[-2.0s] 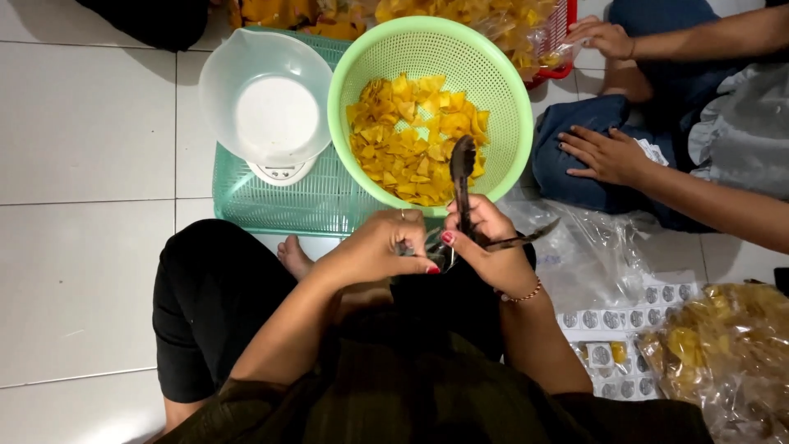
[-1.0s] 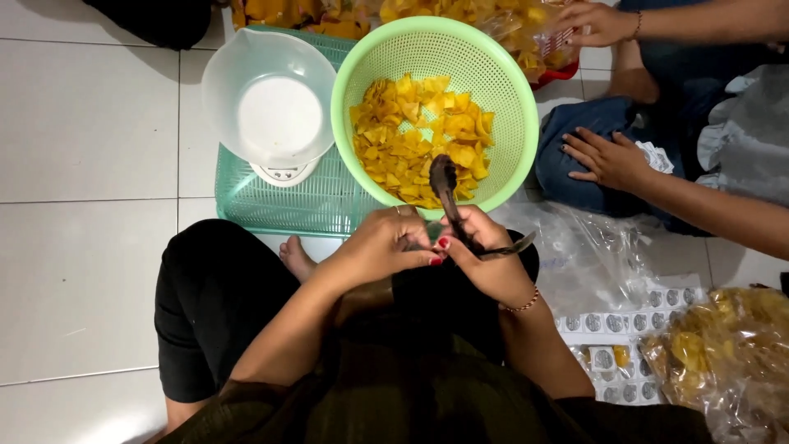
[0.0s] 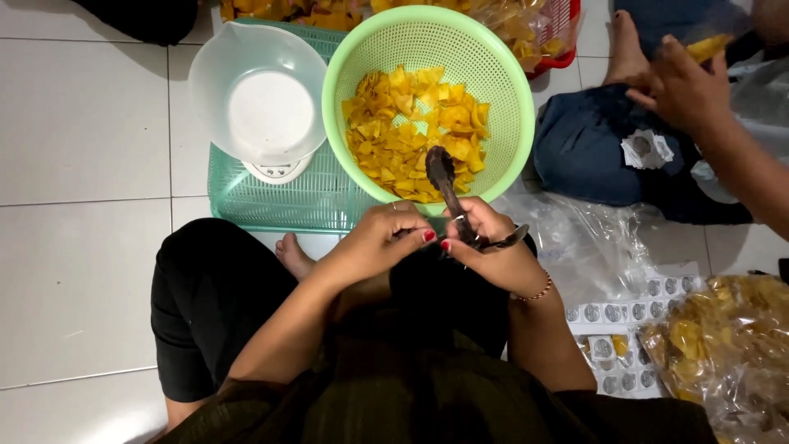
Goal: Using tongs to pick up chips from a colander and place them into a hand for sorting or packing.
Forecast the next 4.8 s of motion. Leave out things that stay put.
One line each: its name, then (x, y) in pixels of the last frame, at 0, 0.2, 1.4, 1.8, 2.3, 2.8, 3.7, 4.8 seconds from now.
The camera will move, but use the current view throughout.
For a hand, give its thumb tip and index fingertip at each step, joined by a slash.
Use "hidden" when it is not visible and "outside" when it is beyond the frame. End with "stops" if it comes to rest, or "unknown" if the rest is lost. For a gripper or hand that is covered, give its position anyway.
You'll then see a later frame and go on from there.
metal tongs with black grips: (464, 216) (455, 216) (541, 182) (528, 181) (497, 179) (439, 230) (435, 244) (431, 207)
small clear plastic bag: (438, 229) (430, 230) (478, 225) (456, 206) (427, 208) (396, 194) (387, 200) (399, 199)
left hand: (432, 238)/(429, 244) (433, 245)/(425, 248) (320, 221)/(334, 177) (369, 256)/(379, 146) (388, 207)/(376, 144) (390, 207)/(382, 145) (381, 211)/(358, 155) (386, 209)/(373, 147)
right hand: (446, 245)/(444, 212) (439, 251)/(439, 212) (481, 201)/(495, 174) (477, 191)/(493, 169) (447, 207)/(477, 173) (430, 211)/(436, 190) (426, 217)/(427, 204) (409, 215)/(424, 193)

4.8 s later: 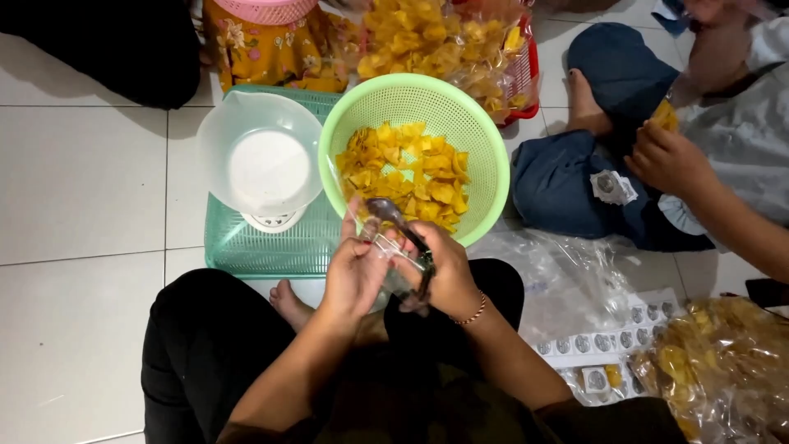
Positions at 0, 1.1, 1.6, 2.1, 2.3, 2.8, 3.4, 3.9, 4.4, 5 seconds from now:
metal tongs with black grips: (414, 247) (418, 251) (416, 253) (412, 260) (417, 250) (428, 240) (440, 185) (403, 147) (403, 177) (409, 183)
small clear plastic bag: (385, 241) (382, 240) (379, 239) (378, 238) (373, 225) (372, 243) (314, 224) (324, 215) (318, 218) (318, 219)
left hand: (373, 250)/(359, 194) (388, 252)/(369, 203) (367, 240)/(353, 198) (367, 229)/(365, 198) (376, 235)/(373, 206) (361, 227)/(360, 198) (296, 209)/(296, 181) (312, 212)/(308, 188) (305, 212)/(302, 189) (305, 212)/(305, 189)
right hand: (394, 255)/(407, 234) (403, 237)/(406, 228) (405, 239)/(408, 231) (385, 246)/(404, 226) (394, 239)/(407, 224) (400, 251)/(417, 239) (448, 214)/(454, 184) (402, 163)/(431, 146) (408, 197)/(426, 177) (413, 194)/(420, 186)

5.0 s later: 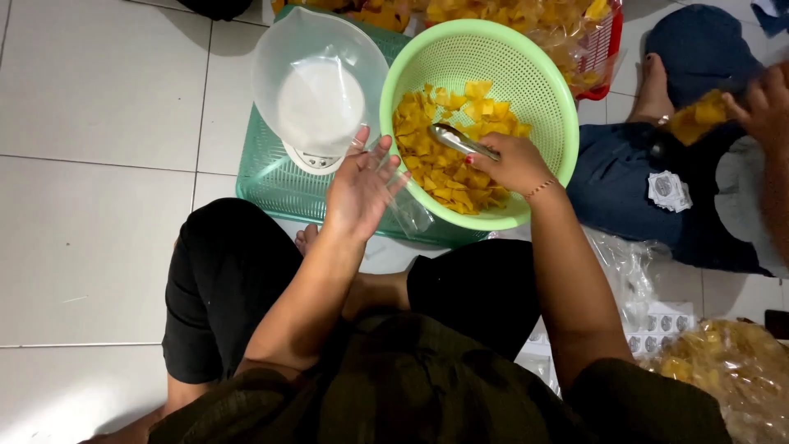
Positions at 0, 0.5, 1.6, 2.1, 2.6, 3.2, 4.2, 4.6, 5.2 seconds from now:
metal tongs with black grips: (469, 146) (488, 157) (497, 170) (508, 191) (478, 216) (470, 213) (491, 130) (474, 117) (494, 130)
small clear plastic bag: (376, 166) (374, 162) (369, 162) (371, 166) (376, 174) (385, 179) (370, 173) stops
small bunch of yellow chips: hidden hidden hidden hidden (417, 192) (402, 186) (361, 165) stops
left hand: (366, 158)/(367, 132) (363, 156)/(365, 130) (351, 150)/(354, 125) (346, 150)/(349, 128) (355, 153)/(358, 133) (360, 155)/(365, 137) (335, 146)/(339, 120) (339, 145)/(343, 121) (341, 143)/(346, 121)
right hand: (472, 158)/(479, 150) (494, 167)/(502, 164) (505, 187)/(506, 168) (510, 214)/(517, 183) (484, 240)/(491, 199) (464, 245)/(481, 197) (502, 145)/(507, 128) (485, 133)/(495, 116) (511, 151)/(506, 130)

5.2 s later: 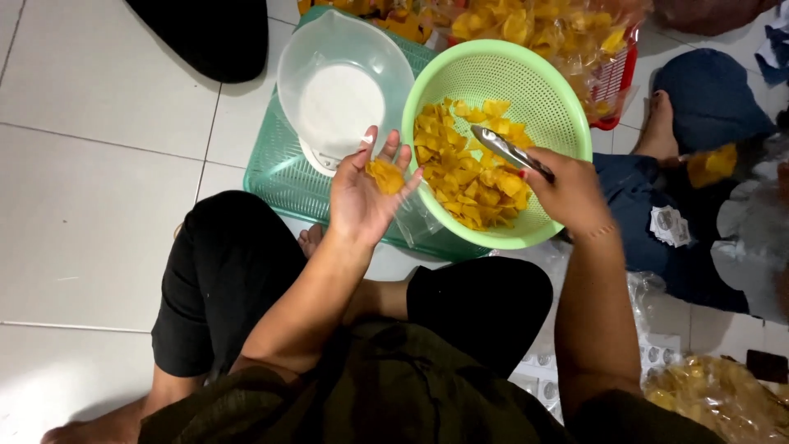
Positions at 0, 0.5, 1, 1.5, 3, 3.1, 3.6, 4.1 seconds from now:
metal tongs with black grips: (513, 153) (472, 217) (532, 148) (497, 134) (466, 223) (456, 214) (453, 208) (491, 208)
small bunch of yellow chips: (385, 175) (398, 181) (386, 176) (386, 178) (390, 179) (392, 179) (379, 163) (365, 159)
left hand: (364, 151)/(371, 130) (378, 158)/(389, 138) (364, 154)/(374, 135) (365, 155)/(375, 135) (365, 153)/(375, 132) (372, 155)/(380, 135) (380, 161)/(385, 134) (361, 153)/(364, 129)
right hand: (528, 175)/(524, 154) (494, 239)/(489, 196) (545, 168)/(548, 152) (509, 153)/(521, 141) (490, 246)/(485, 217) (474, 236)/(473, 205) (467, 231)/(472, 196) (501, 244)/(508, 196)

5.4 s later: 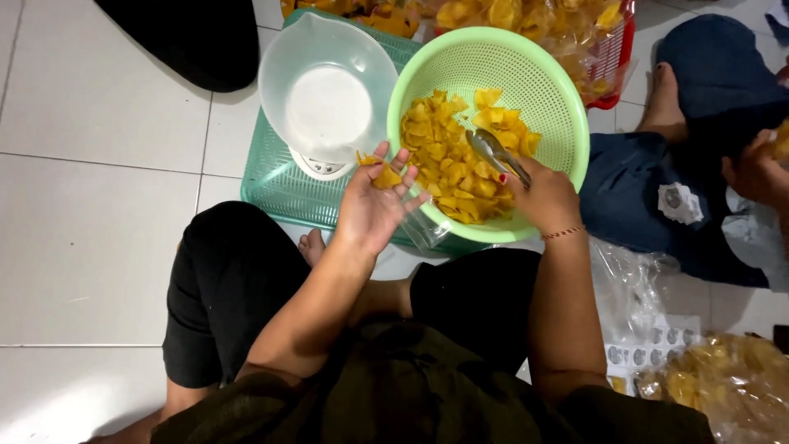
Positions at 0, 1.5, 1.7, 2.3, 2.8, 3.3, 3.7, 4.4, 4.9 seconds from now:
metal tongs with black grips: (499, 155) (506, 175) (498, 152) (502, 153) (490, 201) (456, 214) (462, 156) (494, 165) (469, 156)
left hand: (379, 167)/(384, 145) (363, 161)/(375, 143) stops
right hand: (507, 179)/(512, 166) (512, 205)/(517, 165) (511, 183)/(514, 157) (517, 177)/(512, 161) (511, 225)/(496, 193) (478, 241)/(470, 197) (473, 186)/(484, 164) (511, 183)/(510, 171) (487, 174)/(488, 158)

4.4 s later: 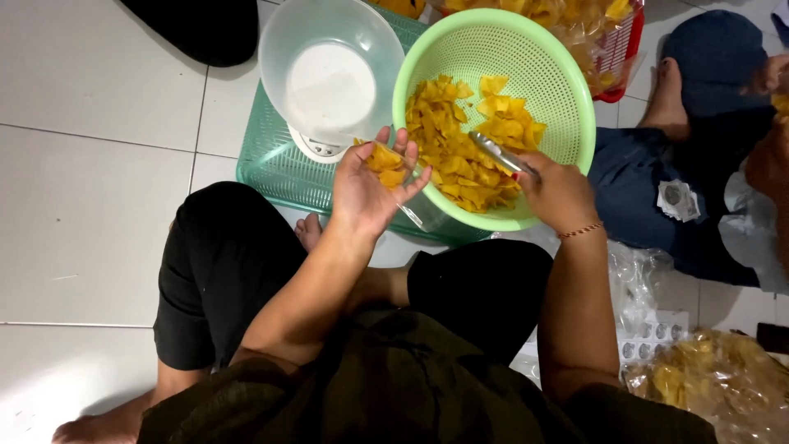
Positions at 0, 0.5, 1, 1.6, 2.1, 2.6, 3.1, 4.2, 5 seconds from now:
metal tongs with black grips: (503, 157) (478, 146) (520, 178) (457, 200) (476, 145) (483, 150) (487, 213) (498, 144) (498, 167)
left hand: (370, 145)/(383, 129) (369, 146)/(382, 130) (368, 144)/(381, 128) (379, 149)/(390, 128) (352, 140)/(362, 120) (356, 141)/(368, 122) (361, 144)/(373, 125) stops
right hand: (520, 175)/(518, 164) (495, 166)/(497, 149) (539, 200)/(534, 169) (481, 223)/(479, 188) (489, 169)/(497, 158) (499, 171)/(497, 158) (506, 239)/(506, 203) (505, 167)/(519, 156) (508, 189)/(516, 174)

